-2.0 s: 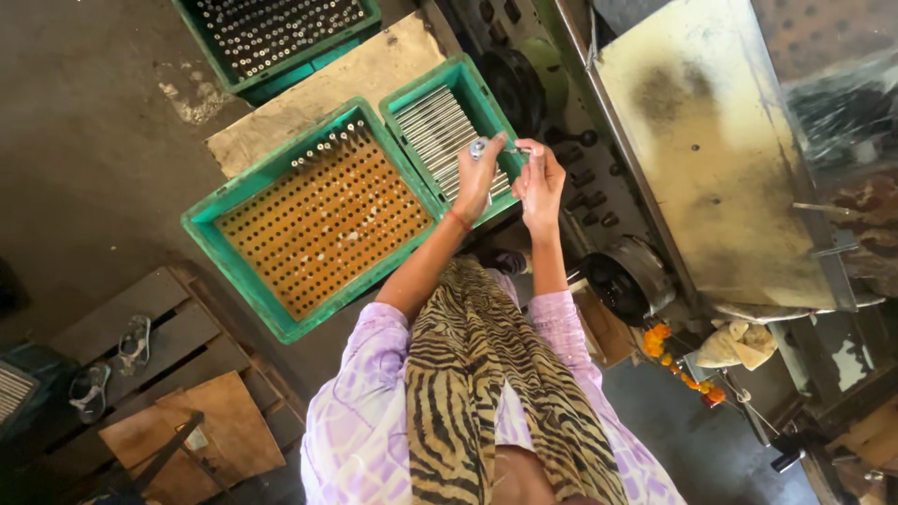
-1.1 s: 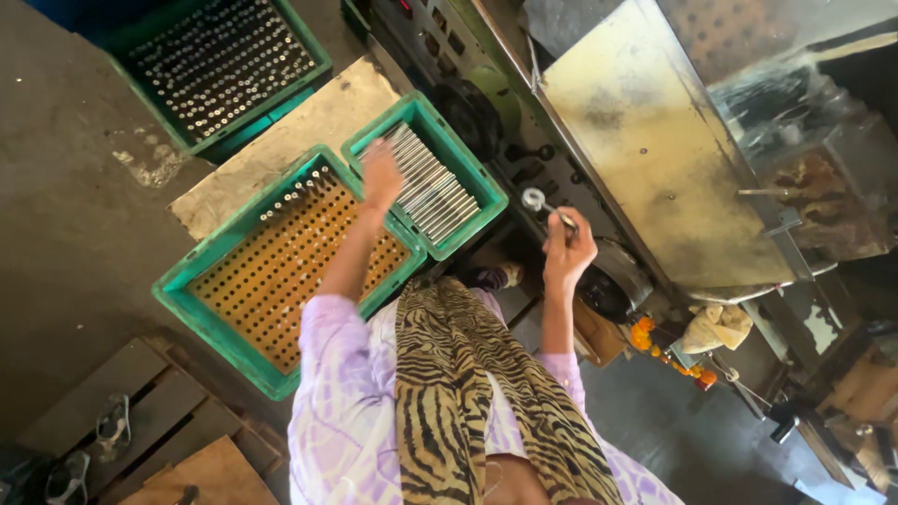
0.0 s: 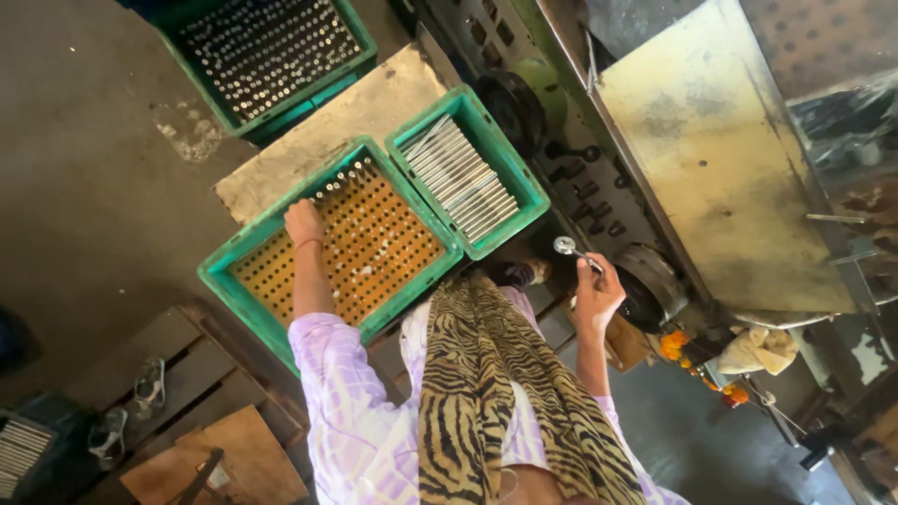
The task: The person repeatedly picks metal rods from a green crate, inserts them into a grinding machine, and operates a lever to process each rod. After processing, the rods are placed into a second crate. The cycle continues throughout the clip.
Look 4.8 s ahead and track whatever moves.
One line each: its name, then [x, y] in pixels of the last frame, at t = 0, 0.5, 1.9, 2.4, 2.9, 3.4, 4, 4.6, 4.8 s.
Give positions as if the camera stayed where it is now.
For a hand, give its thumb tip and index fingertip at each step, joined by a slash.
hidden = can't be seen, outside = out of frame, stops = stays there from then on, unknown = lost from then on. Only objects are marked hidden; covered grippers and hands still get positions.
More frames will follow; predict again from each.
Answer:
ring-headed metal clamp: [572, 250] [564, 249] [534, 259] [534, 275] [544, 246] [588, 238] [607, 245] [653, 255] [687, 242]
steel rod: hidden hidden hidden hidden [385, 187] [561, 253] [559, 255] [644, 252] [681, 238]
left hand: [311, 190]/[310, 197] [323, 182]/[321, 186] [326, 175]/[320, 180] [323, 174]/[319, 181] [358, 159]/[382, 156] [588, 245]/[591, 225] [611, 256]/[602, 251] [663, 272]/[660, 258] [698, 258]/[698, 245]
right hand: [582, 262]/[590, 256] [572, 260]/[579, 253] [538, 270]/[546, 262] [535, 286]/[544, 278] [553, 260]/[556, 251] [600, 265]/[603, 255] [610, 271]/[612, 270] [653, 286]/[651, 278] [686, 271]/[684, 257]

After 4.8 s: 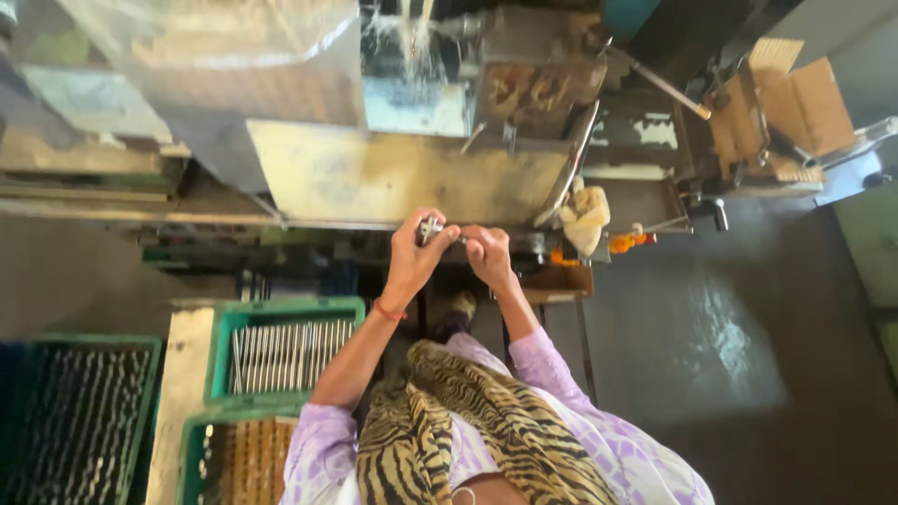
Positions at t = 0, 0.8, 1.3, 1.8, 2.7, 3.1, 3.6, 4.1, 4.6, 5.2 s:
ring-headed metal clamp: [435, 229] [392, 50] [388, 34] [384, 20] [366, 37] [343, 49] [353, 17] hidden hidden hidden
ring-headed metal clamp: hidden hidden [356, 49] [382, 30] [360, 51] [352, 38] [360, 111] [319, 260] [315, 312] [295, 307]
steel rod: [425, 233] [420, 79] [411, 73] [424, 43] [402, 41] [403, 36] [405, 13] hidden hidden hidden
steel rod: hidden hidden [396, 48] [411, 49] [392, 52] [391, 50] [363, 119] [313, 265] [309, 318] [293, 310]
long steel machine lever: [662, 84] [649, 89] [643, 96] [645, 81] [646, 86] [658, 82] stops
left hand: [453, 229]/[442, 222] [412, 24]/[405, 25] [396, 29]/[384, 28] [415, 12]/[396, 7] [386, 19]/[364, 25] [368, 10]/[357, 19] [383, 106]/[384, 126] [331, 241]/[327, 263] [315, 290]/[309, 318] [301, 294]/[308, 302]
right hand: [463, 239]/[460, 228] [688, 94]/[688, 117] [689, 114]/[686, 139] [699, 99]/[692, 125] [693, 120]/[690, 141] [695, 183]/[676, 203] [603, 250]/[594, 248] [385, 249]/[381, 261] [327, 275]/[330, 291] [308, 294]/[306, 285]

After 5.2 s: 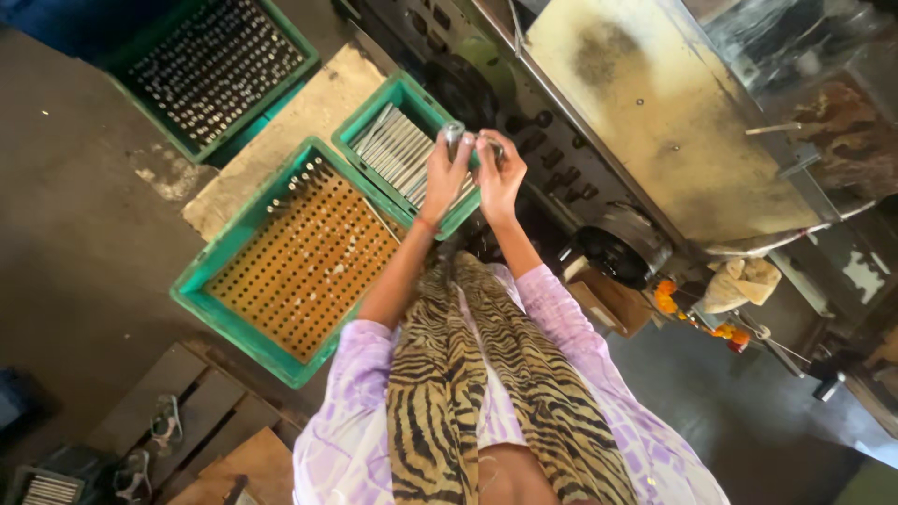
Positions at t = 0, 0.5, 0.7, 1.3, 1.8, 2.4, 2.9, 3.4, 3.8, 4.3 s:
ring-headed metal clamp: [457, 135] [534, 183] [550, 229] [544, 223] [541, 229] [534, 229] [533, 228] [524, 229] [491, 184] [515, 212]
steel rod: [452, 136] [364, 143] hidden hidden hidden hidden hidden hidden hidden hidden
steel rod: [382, 220] [382, 220] [382, 220] [382, 220] [382, 220] [382, 220] [383, 226] [370, 209] [482, 204] [525, 222]
left hand: [471, 130]/[467, 141] [364, 146]/[355, 128] [279, 187]/[276, 188] [274, 189]/[269, 197] [281, 180]/[282, 189] [283, 185]/[279, 194] [378, 203]/[362, 208] [375, 186]/[365, 188] [485, 196]/[488, 165] [519, 228]/[524, 204]
right hand: [480, 135]/[481, 126] [547, 199]/[551, 192] [560, 241]/[565, 234] [552, 236]/[556, 229] [547, 245]/[553, 238] [540, 243]/[546, 235] [539, 243]/[543, 237] [531, 242]/[536, 236] [515, 198]/[510, 189] [540, 211]/[526, 216]

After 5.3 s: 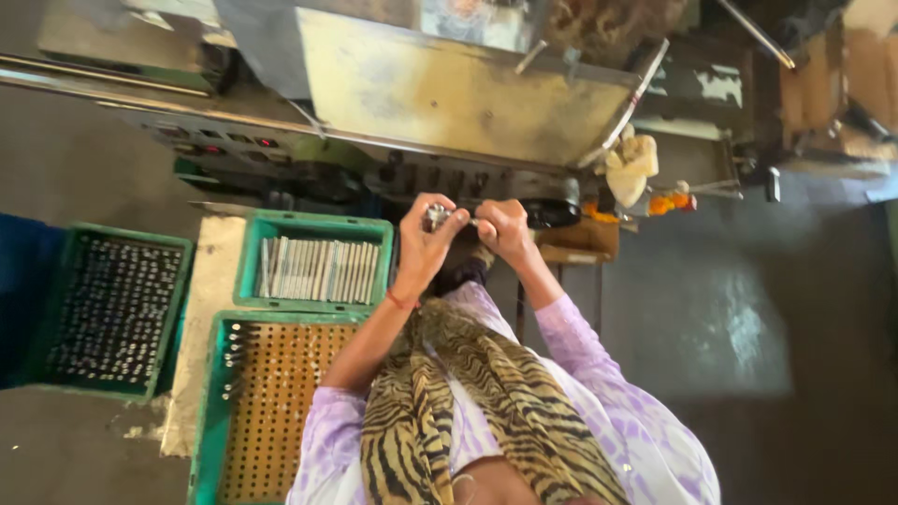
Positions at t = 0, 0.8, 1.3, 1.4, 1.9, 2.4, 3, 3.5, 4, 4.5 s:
ring-headed metal clamp: [443, 216] [459, 218] [489, 129] [499, 94] outside hidden hidden outside outside outside
steel rod: [434, 220] [446, 238] [475, 178] [480, 153] [481, 8] [474, 6] [470, 1] outside outside outside
long steel machine lever: [758, 34] [758, 34] [758, 34] [758, 34] [723, 32] [719, 40] [721, 35] [723, 29] [726, 23] [727, 17]
left hand: [463, 216]/[451, 211] [475, 214]/[467, 212] [498, 127]/[495, 130] [508, 94]/[505, 98] outside outside outside outside outside outside
right hand: [473, 223]/[479, 217] [500, 249]/[500, 248] [515, 152]/[531, 155] [545, 123]/[563, 129] [772, 38]/[783, 54] [772, 53]/[762, 74] [773, 57]/[763, 83] [779, 52]/[768, 78] stops

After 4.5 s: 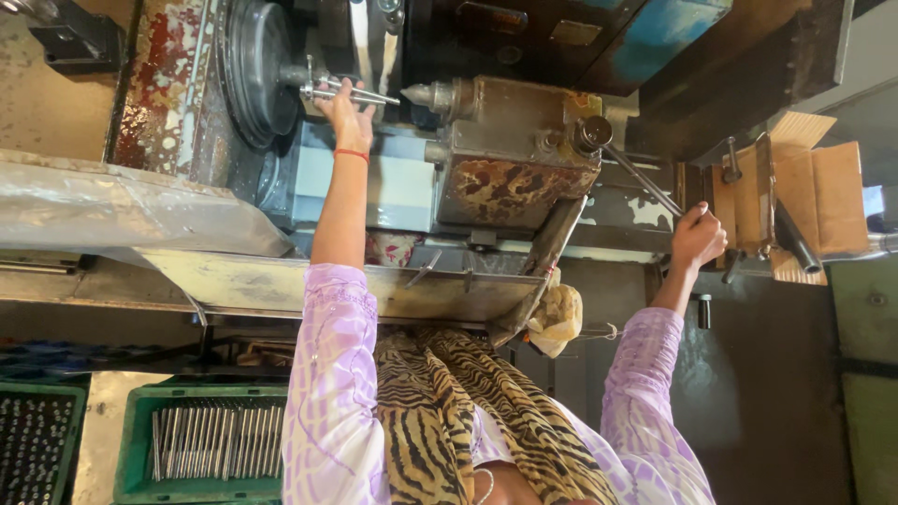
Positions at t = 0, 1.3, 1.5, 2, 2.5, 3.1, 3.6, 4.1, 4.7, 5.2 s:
ring-headed metal clamp: [310, 93] [281, 244] [263, 310] [221, 378] [225, 411] [219, 426] [215, 393] [295, 357] [247, 416] [211, 392]
steel rod: [351, 98] [295, 269] [256, 315] [255, 369] [249, 401] [271, 422] [263, 404] [288, 362] [246, 420] [259, 407]
long steel machine lever: [644, 180] [659, 200] stops
small metal gauge: hidden hidden [546, 243] [484, 239] [285, 381] [310, 401] [500, 226] hidden hidden hidden
left hand: [346, 64]/[317, 62] [303, 241]/[303, 254] [277, 295]/[269, 308] [199, 362]/[194, 338] [214, 399]/[208, 384] [221, 420]/[211, 421] [225, 369]/[227, 371] [302, 331]/[305, 364] [247, 387]/[259, 407] [265, 385]/[270, 399]
right hand: [706, 193]/[695, 212] [599, 326]/[592, 342] [532, 249]/[536, 244] [469, 231]/[463, 232] [264, 393]/[275, 388] [298, 390]/[308, 387] [489, 210]/[503, 216] [339, 346]/[343, 352] [262, 389]/[259, 392] [231, 387]/[231, 376]

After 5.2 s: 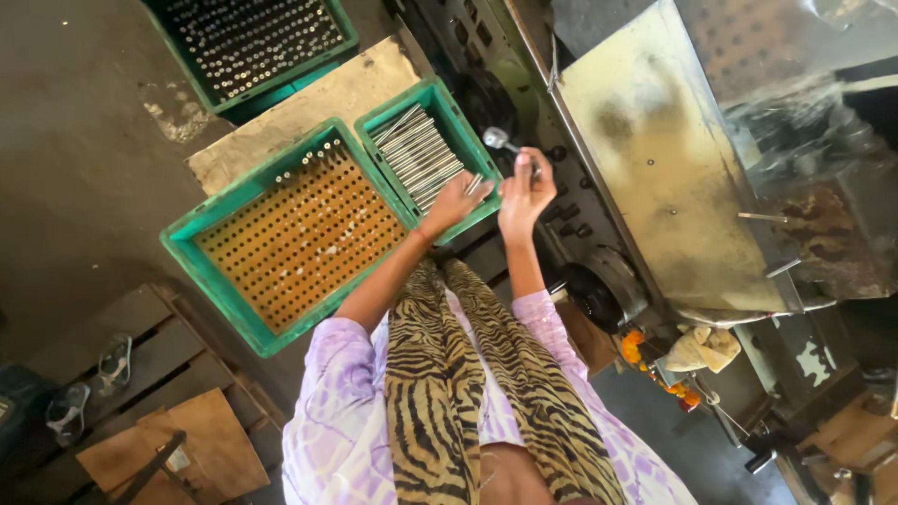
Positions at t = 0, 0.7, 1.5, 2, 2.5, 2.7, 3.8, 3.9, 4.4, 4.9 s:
ring-headed metal clamp: [502, 142] [552, 250] [518, 234] [563, 241] [594, 285] [613, 284] [613, 307] [609, 302] [587, 292] [474, 202]
steel rod: hidden [284, 183] [326, 161] [531, 254] [595, 286] [568, 292] [580, 315] [577, 310] [560, 297] [445, 234]
left hand: [499, 178]/[479, 189] [310, 157]/[303, 151] [320, 118]/[328, 124] [559, 248]/[565, 232] [607, 306]/[612, 292] [625, 300]/[616, 294] [623, 319]/[621, 309] [622, 317]/[616, 307] [601, 304]/[597, 296] [486, 194]/[478, 199]
right hand: [520, 153]/[520, 148] [560, 263]/[565, 259] [526, 251]/[530, 244] [575, 268]/[578, 261] [611, 303]/[589, 308] [612, 308]/[615, 308] [611, 367]/[605, 362] [608, 359]/[600, 355] [579, 339]/[574, 339] [548, 310]/[549, 322]

